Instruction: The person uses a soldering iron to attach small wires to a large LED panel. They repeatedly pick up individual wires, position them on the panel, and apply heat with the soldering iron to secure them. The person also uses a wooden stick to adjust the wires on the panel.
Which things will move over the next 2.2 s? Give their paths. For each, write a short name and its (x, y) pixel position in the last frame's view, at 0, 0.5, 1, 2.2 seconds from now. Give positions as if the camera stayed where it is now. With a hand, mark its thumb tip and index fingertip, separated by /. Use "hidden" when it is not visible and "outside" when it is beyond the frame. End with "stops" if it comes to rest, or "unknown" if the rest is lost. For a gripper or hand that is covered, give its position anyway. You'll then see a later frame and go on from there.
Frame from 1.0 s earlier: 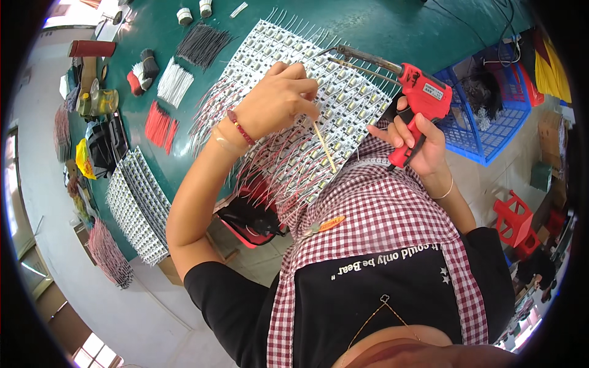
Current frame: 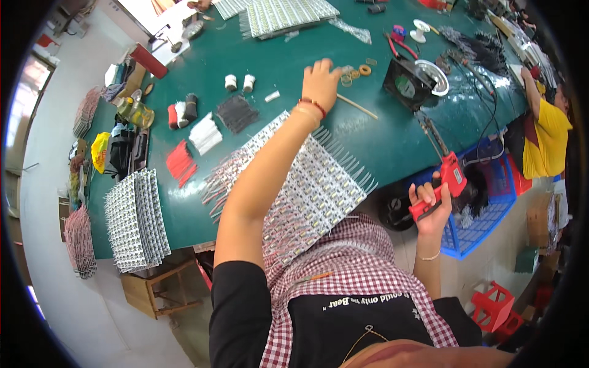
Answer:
red soldering iron gun: (449, 175) (434, 160) (426, 165) (419, 164)
left hand: (332, 82)/(345, 75) (331, 248)/(338, 220) (318, 246)/(325, 231) (339, 245)/(325, 219)
right hand: (446, 183)/(437, 174) (433, 171)/(422, 163) (426, 176)/(412, 167) (421, 174)/(406, 167)

